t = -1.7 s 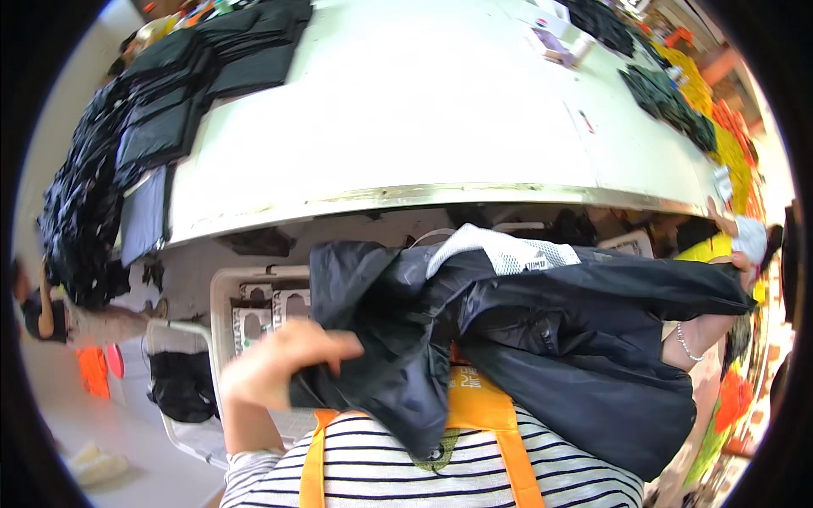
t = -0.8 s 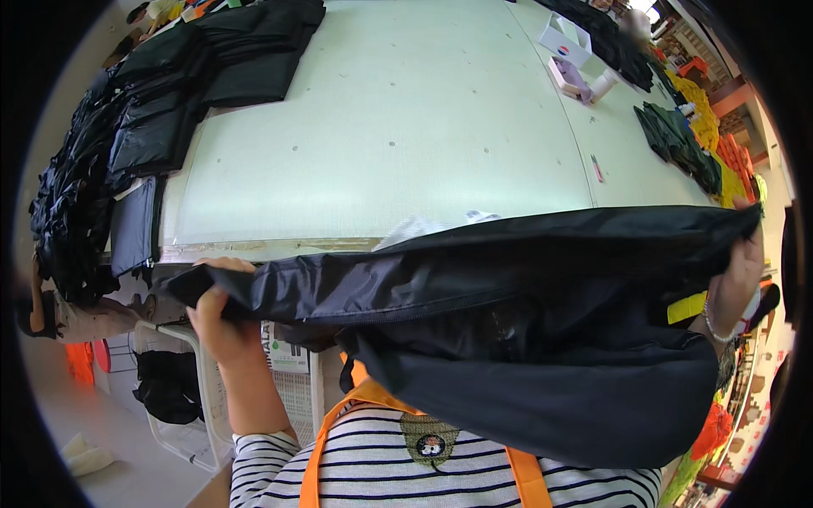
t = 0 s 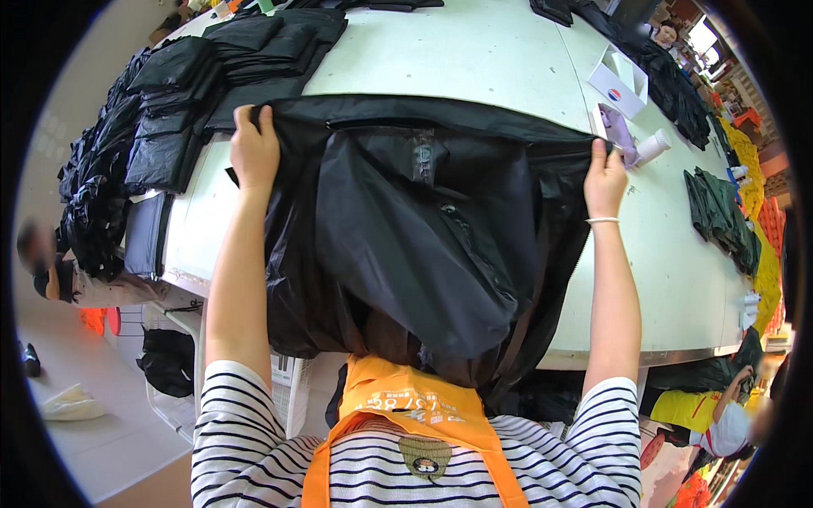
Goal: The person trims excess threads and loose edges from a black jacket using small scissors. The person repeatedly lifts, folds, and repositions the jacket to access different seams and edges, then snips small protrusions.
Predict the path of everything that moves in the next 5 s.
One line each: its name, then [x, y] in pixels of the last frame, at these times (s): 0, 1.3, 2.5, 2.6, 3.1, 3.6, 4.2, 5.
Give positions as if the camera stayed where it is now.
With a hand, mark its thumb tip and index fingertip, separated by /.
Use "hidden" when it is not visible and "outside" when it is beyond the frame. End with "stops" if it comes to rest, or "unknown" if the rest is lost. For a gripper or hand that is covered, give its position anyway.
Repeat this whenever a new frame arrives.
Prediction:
black jacket: [419, 235] [421, 275] [416, 273] [416, 273] [416, 273] [416, 274] [416, 274] [413, 260]
small pink thread scissors: hidden [606, 224] [436, 144] [436, 144] [438, 144] [437, 144] [436, 142] [512, 151]
left hand: [267, 106]/[253, 108] [422, 176]/[422, 170] [424, 168]/[424, 166] [425, 167]/[424, 166] [425, 167]/[424, 166] [424, 168]/[424, 167] [422, 166]/[421, 167] [358, 256]/[351, 251]
right hand: [598, 141]/[600, 163] [611, 250]/[615, 248] [440, 169]/[443, 165] [440, 169]/[443, 165] [443, 169]/[446, 166] [442, 169]/[445, 166] [439, 167]/[443, 165] [538, 185]/[541, 181]

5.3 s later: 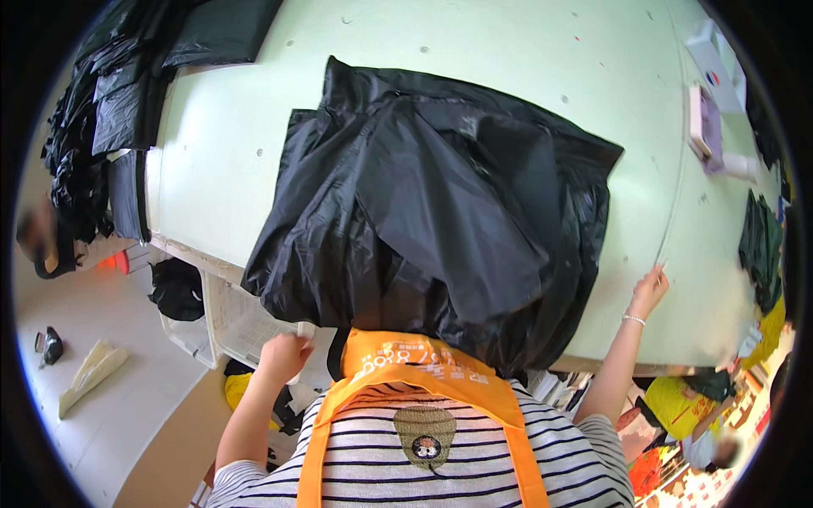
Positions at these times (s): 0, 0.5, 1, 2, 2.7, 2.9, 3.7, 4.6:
black jacket: [438, 216] [438, 216] [436, 217] [428, 214] [442, 220] [441, 220] [453, 226] [459, 228]
small pink thread scissors: [661, 269] [642, 301] [549, 268] [499, 95] [548, 217] [546, 213] [589, 206] hidden
left hand: [312, 344]/[310, 340] [318, 355]/[307, 352] [363, 157]/[389, 157] [327, 169]/[316, 140] [497, 182]/[502, 185] [475, 164]/[492, 166] [516, 178]/[520, 168] [517, 179]/[527, 180]
right hand: [654, 264]/[650, 267] [627, 286]/[616, 285] [524, 260]/[532, 238] [499, 106]/[492, 105] [516, 204]/[512, 191] [523, 198]/[510, 191] [543, 191]/[533, 173] [574, 188]/[563, 189]

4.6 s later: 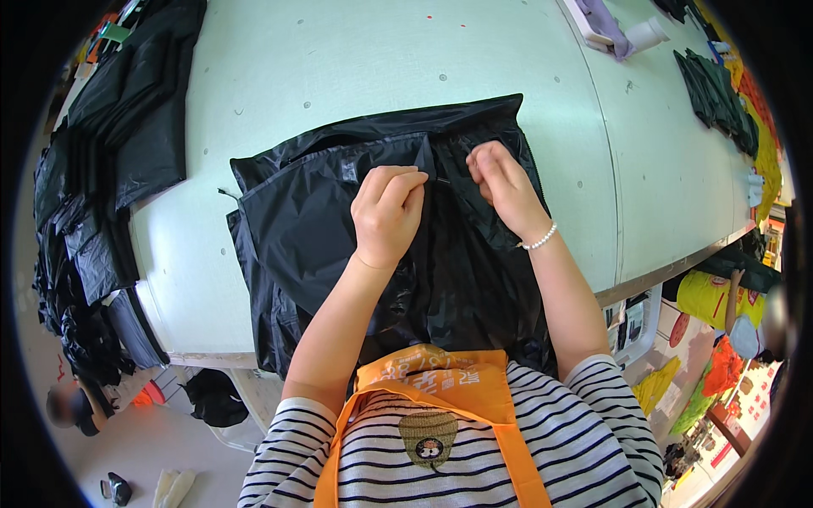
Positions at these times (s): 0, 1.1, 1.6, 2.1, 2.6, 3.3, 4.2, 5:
black jacket: [406, 241] [407, 240] [391, 248] [385, 250] [384, 255] [394, 258] [384, 256] [390, 253]
small pink thread scissors: hidden [471, 164] [613, 190] [612, 206] stops
left hand: [415, 180]/[420, 177] [430, 181]/[435, 174] [359, 331]/[365, 329] [377, 302]/[393, 302] [321, 288]/[279, 271] [301, 259]/[288, 247] [356, 295]/[354, 293] [294, 233]/[276, 248]
right hand: [472, 159]/[468, 164] [477, 163]/[484, 162] [594, 187]/[603, 176] [367, 282]/[387, 281] [506, 261]/[487, 242] [479, 185]/[511, 195] [407, 279]/[418, 273] [407, 316]/[407, 302]

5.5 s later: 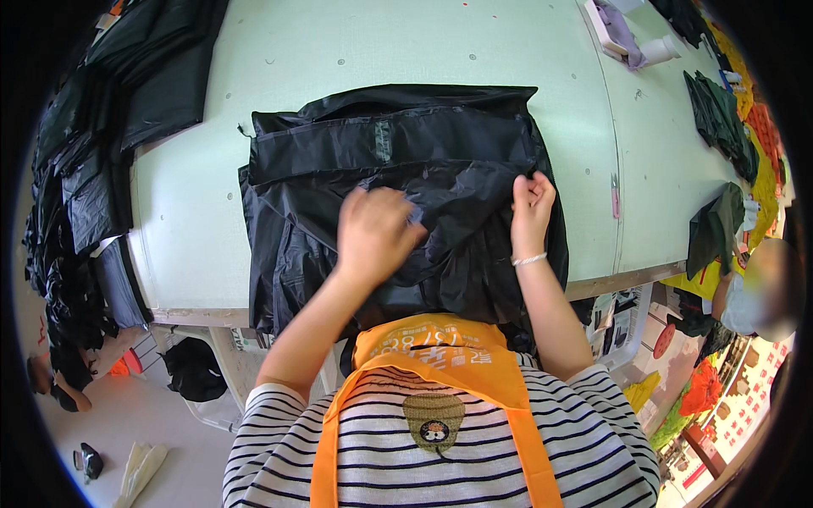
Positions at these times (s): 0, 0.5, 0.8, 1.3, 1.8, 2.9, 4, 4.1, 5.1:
left hand: [411, 229]/[402, 199] [292, 201]/[279, 203] [323, 173]/[313, 153] [402, 205]/[407, 171] [392, 200]/[397, 176] [387, 196]/[388, 183] [380, 137]/[378, 123] [376, 129]/[375, 115] [415, 139]/[409, 106]
right hand: [507, 180]/[514, 180] [506, 154]/[509, 146] [403, 195]/[398, 159] [435, 263]/[414, 220] [418, 183]/[426, 188] [399, 189]/[408, 184] [405, 151]/[400, 138] [405, 150]/[399, 139] [401, 89]/[412, 95]

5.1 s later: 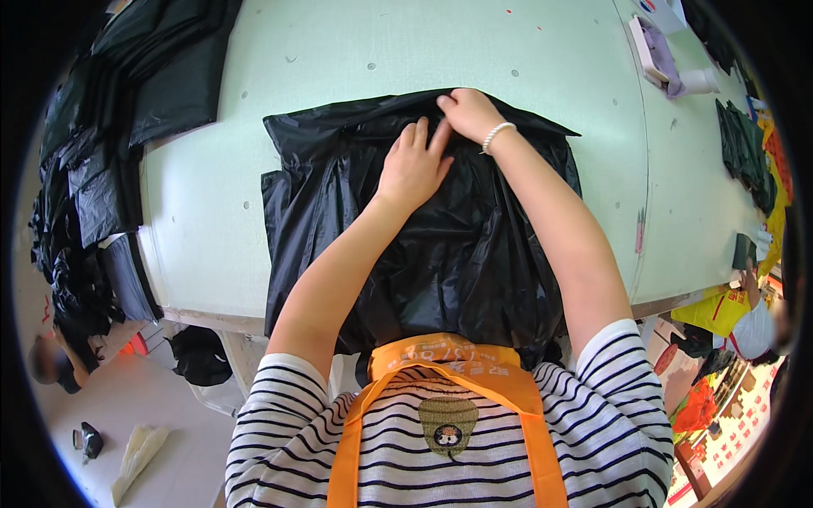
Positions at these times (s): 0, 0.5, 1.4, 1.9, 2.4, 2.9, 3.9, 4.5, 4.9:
black jacket: [426, 222] [432, 222] [454, 218] [457, 213] [449, 215] [439, 224] [393, 267] [365, 260] [357, 259]
small pink thread scissors: [639, 231] [639, 231] [639, 231] [639, 231] [639, 231] [638, 228] [313, 183] [290, 161] [291, 186]
left hand: [450, 158]/[447, 123] [467, 139]/[464, 116] [499, 137]/[488, 117] [490, 119]/[485, 124] [349, 126]/[343, 127] [301, 182]/[292, 185] [310, 191]/[314, 181] [300, 192]/[304, 183] [292, 190]/[297, 179]
right hand: [438, 100]/[448, 106] [472, 126]/[477, 115] [514, 120]/[514, 115] [513, 119]/[516, 119] [532, 119]/[533, 119] [633, 236]/[642, 235] [322, 186]/[324, 172] [305, 167]/[311, 167] [309, 188]/[323, 171]

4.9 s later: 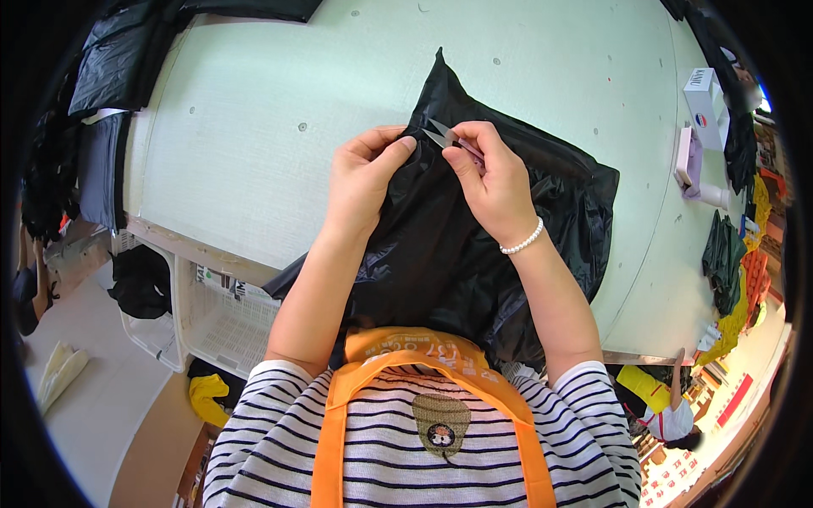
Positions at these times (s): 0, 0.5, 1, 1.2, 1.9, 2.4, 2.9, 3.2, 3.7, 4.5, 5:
black jacket: [451, 241] [449, 246] [449, 248] [452, 247] [458, 258] [452, 257] [459, 261] [451, 263] [451, 270] [451, 283] [454, 287]
small pink thread scissors: [455, 141] [446, 147] [450, 152] [479, 107] [451, 157] [438, 126] [468, 179] [460, 190] [454, 210] [434, 238] [445, 240]
left hand: [410, 141]/[413, 131] [414, 148]/[417, 135] [418, 150]/[419, 139] [430, 161]/[427, 153] [421, 166]/[410, 166] [421, 174]/[406, 177] [425, 177]/[420, 180] [428, 181]/[426, 185] [434, 186]/[434, 190] [438, 191]/[438, 200] [437, 188]/[432, 198]
right hand: [442, 150]/[457, 140] [436, 155]/[450, 144] [442, 155]/[456, 140] [440, 120]/[467, 87] [439, 173]/[443, 152] [449, 131]/[448, 143] [464, 175]/[479, 166] [462, 181]/[488, 174] [464, 187]/[488, 179] [480, 203]/[483, 204] [467, 197]/[488, 192]

